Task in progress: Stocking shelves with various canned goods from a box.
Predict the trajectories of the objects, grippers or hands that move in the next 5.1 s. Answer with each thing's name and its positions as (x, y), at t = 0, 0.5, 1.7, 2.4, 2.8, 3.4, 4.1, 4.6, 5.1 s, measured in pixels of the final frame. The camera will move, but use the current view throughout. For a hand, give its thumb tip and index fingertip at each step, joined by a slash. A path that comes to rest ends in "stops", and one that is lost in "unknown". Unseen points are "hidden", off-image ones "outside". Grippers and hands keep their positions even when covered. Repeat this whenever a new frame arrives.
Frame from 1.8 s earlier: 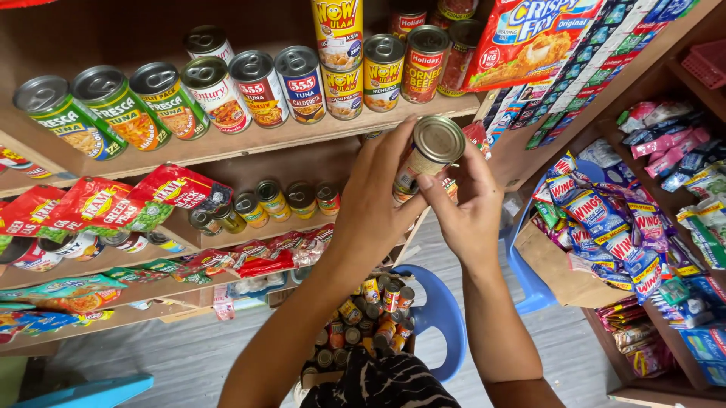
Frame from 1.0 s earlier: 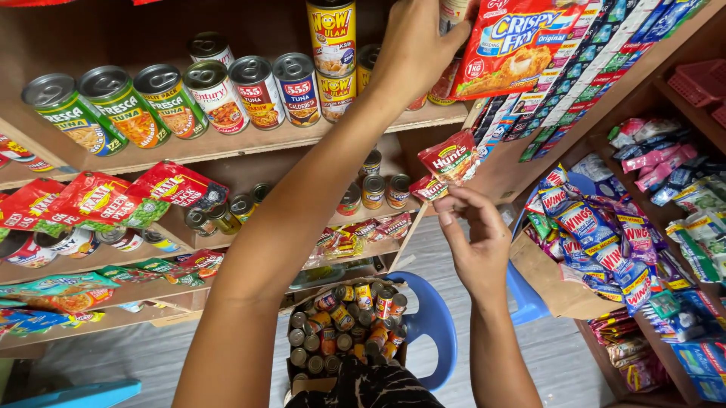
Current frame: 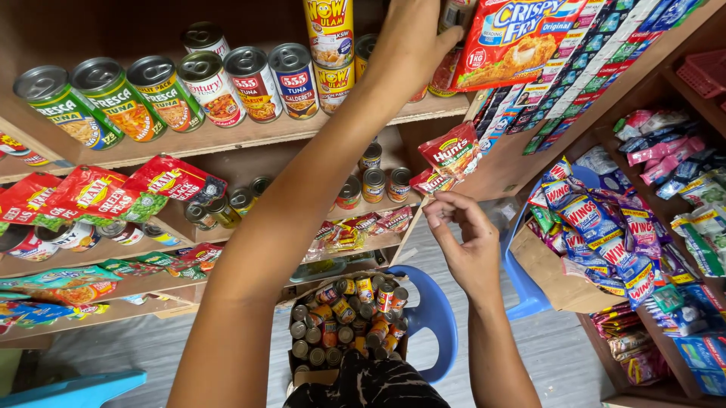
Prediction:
yellow Wow Ulam can: hidden hidden hidden (347, 301) (328, 279) (332, 261) (329, 265) (385, 208) (339, 237)
right hand: (430, 219)/(437, 195) (397, 265)/(396, 255) (369, 340)/(379, 308) (348, 322)/(347, 284) (344, 302)/(349, 252) (340, 263)/(342, 236) (334, 278)/(337, 234) (378, 234)/(402, 181) (349, 261)/(364, 195)

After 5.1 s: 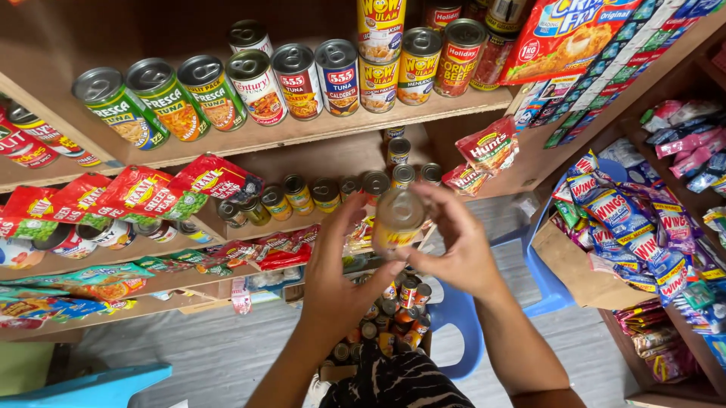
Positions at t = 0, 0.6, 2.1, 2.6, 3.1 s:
yellow Wow Ulam can: (381, 28) outside hidden (377, 31) (377, 31)
yellow Wow Ulam can: (397, 224) (421, 232) (432, 229) (427, 223) (371, 97)
left hand: (394, 258)/(354, 199) (414, 14)/outside (389, 24)/(371, 12) (432, 177)/(414, 117) (397, 130)/(364, 69)
right hand: (404, 249)/(421, 183) (420, 260)/(435, 201) (429, 253)/(448, 202) (427, 246)/(444, 191) (432, 222)/(451, 175)

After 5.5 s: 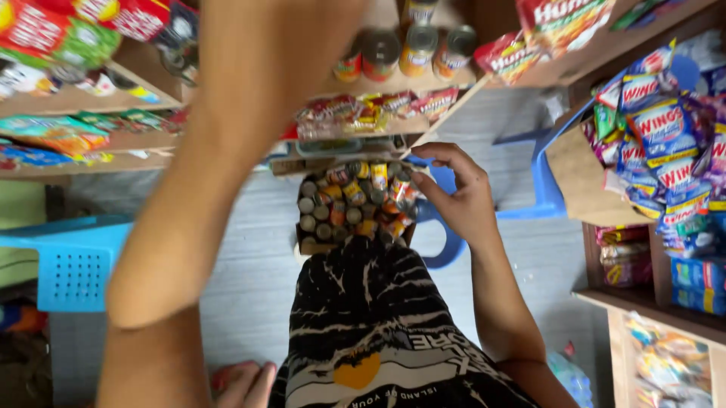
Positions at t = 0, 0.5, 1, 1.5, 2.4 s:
yellow Wow Ulam can: hidden (380, 175) (374, 177) (379, 180) (351, 183)
right hand: (414, 177)/(418, 153) (391, 191)/(394, 179) (371, 189)/(377, 165) (376, 184)/(382, 179) (359, 204)/(378, 169)

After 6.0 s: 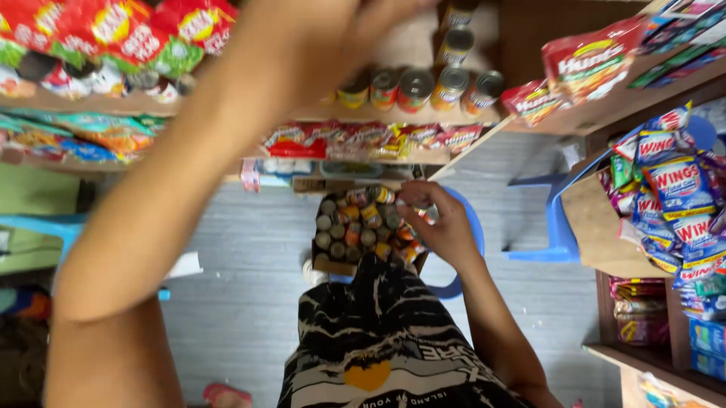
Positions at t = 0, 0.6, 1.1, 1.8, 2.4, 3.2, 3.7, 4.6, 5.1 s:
yellow Wow Ulam can: hidden hidden hidden (344, 211) (367, 194) outside outside hidden hidden
left hand: (402, 54)/(399, 20) (320, 274)/(311, 253) (293, 294)/(282, 273) (307, 273)/(297, 250) (355, 214)/(338, 172) outside outside outside unknown
right hand: (401, 210)/(406, 188) (366, 233)/(369, 218) (348, 222)/(338, 210) (339, 222)/(339, 198) (394, 203)/(391, 185) (453, 218)/(465, 186) (457, 223)/(467, 193) (447, 218)/(451, 191) (440, 225)/(445, 199)

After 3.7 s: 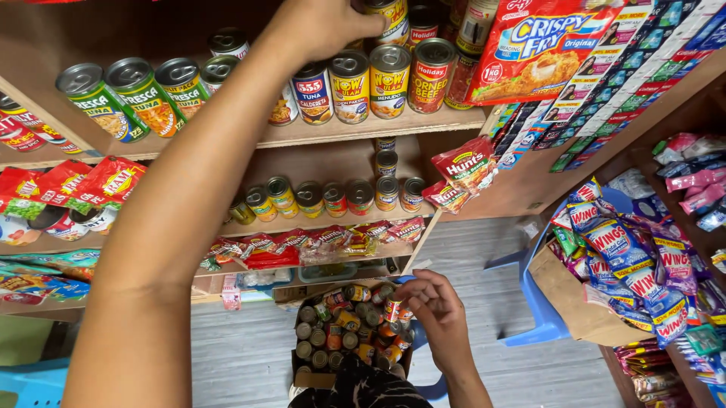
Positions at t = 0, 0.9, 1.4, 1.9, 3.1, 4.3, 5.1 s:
yellow Wow Ulam can: hidden hidden hidden hidden (359, 310) (354, 301) (377, 32)
left hand: (381, 21)/(365, 10) (405, 38)/(404, 28) unknown
right hand: (411, 300)/(414, 273) (404, 297)/(403, 274) (399, 306)/(400, 282) (379, 304)/(378, 287) (351, 324)/(358, 303) (368, 317)/(364, 291) (410, 301)/(408, 276)

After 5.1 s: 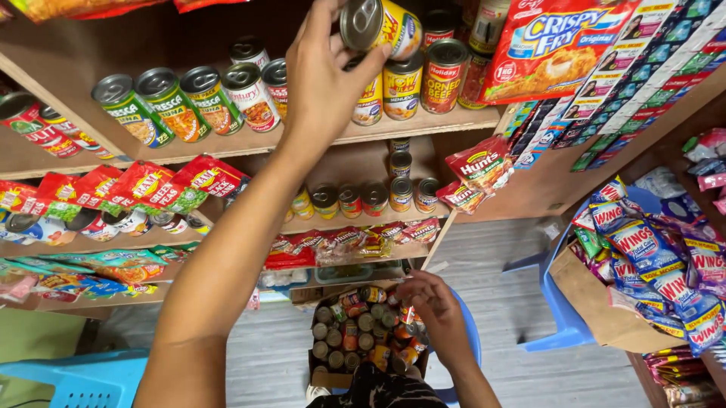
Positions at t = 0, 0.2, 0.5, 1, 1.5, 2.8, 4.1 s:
yellow Wow Ulam can: (381, 27) outside (395, 0) (379, 14) (380, 20) hidden hidden
left hand: (386, 49)/outside (385, 10)/outside outside (385, 26)/(386, 6) (369, 12)/(368, 17) unknown
right hand: (414, 297)/(412, 272) (410, 303)/(408, 279) (404, 309)/(404, 282) (405, 307)/(406, 282) (405, 310)/(405, 283) (387, 314)/(384, 300) (383, 295)/(379, 279)

